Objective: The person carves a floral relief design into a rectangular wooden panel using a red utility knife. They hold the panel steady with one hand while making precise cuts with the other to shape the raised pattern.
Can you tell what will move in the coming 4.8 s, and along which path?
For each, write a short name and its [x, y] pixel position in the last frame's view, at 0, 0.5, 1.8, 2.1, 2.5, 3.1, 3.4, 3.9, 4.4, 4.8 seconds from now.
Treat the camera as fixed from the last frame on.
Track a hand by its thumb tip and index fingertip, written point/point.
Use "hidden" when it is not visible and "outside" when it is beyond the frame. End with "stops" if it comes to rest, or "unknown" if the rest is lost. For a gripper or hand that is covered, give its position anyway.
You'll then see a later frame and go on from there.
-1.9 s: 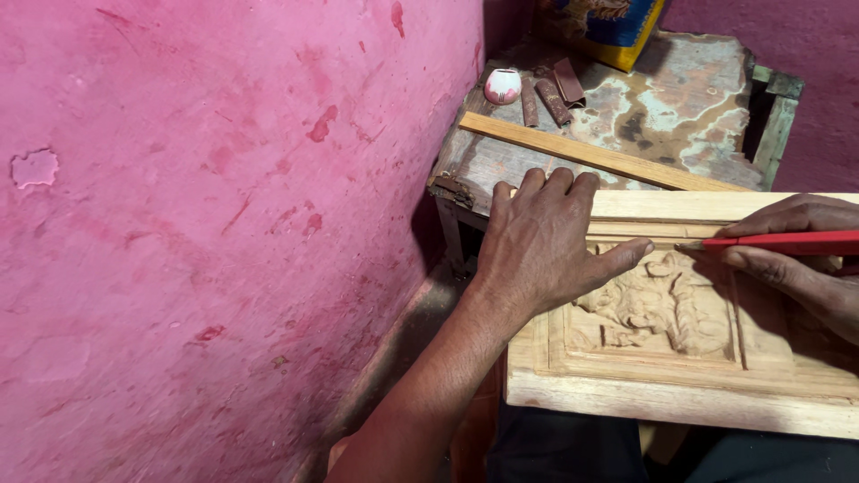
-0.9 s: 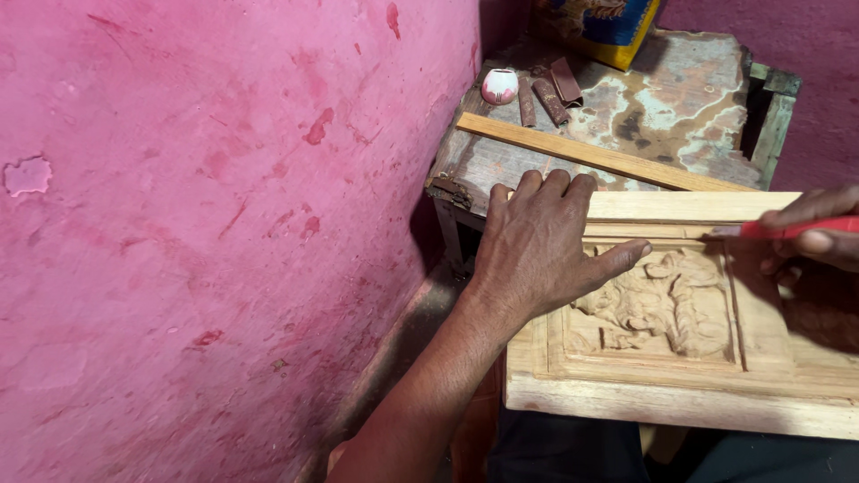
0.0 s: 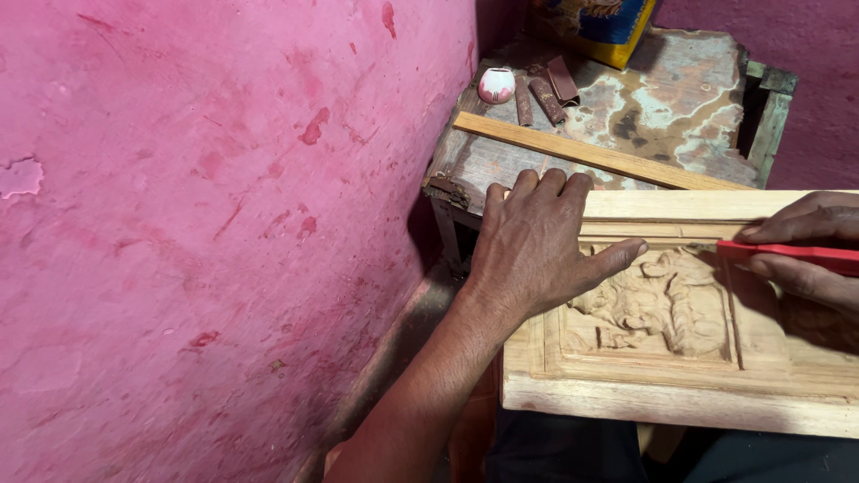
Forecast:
red utility knife: [792, 255] [796, 261] [802, 248] [804, 262] [798, 278] stops
right hand: [770, 262]/[755, 242] [763, 266]/[759, 252] [789, 239]/[775, 241] [769, 281]/[739, 280] [771, 283]/[759, 278] [768, 279]/[758, 275] [776, 280]/[762, 275] [773, 286]/[761, 285] [774, 280]/[760, 280] [778, 280]/[762, 278]

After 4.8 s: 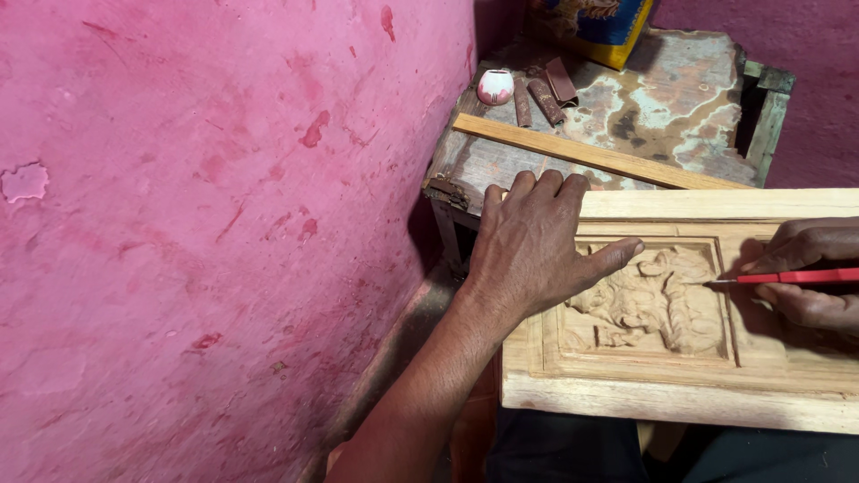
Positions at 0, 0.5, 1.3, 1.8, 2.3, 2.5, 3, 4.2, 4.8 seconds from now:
right hand: [776, 281]/[759, 279] [775, 280]/[762, 282] [777, 277]/[760, 278] [775, 283]/[766, 287] [776, 280]/[767, 286] [779, 281]/[768, 282] [780, 283]/[765, 280] [768, 283]/[759, 282] [769, 287]/[739, 273]

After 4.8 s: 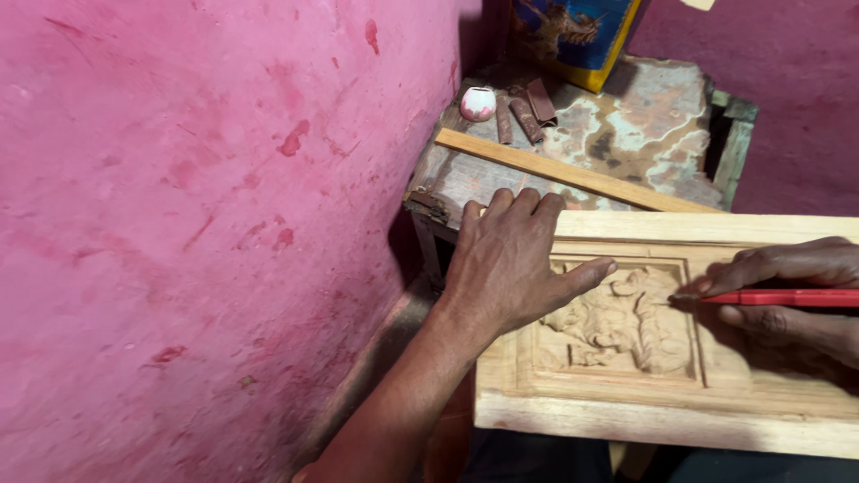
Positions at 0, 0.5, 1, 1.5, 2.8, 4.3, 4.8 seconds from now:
red utility knife: [776, 298] [784, 297] [785, 265] [786, 245] [770, 228] [770, 267] [778, 252]
right hand: [737, 310]/[709, 295] [743, 294]/[719, 276] [740, 281]/[726, 277] [743, 264]/[716, 277] [734, 253]/[714, 258] [729, 289]/[716, 294] [737, 279]/[709, 281]

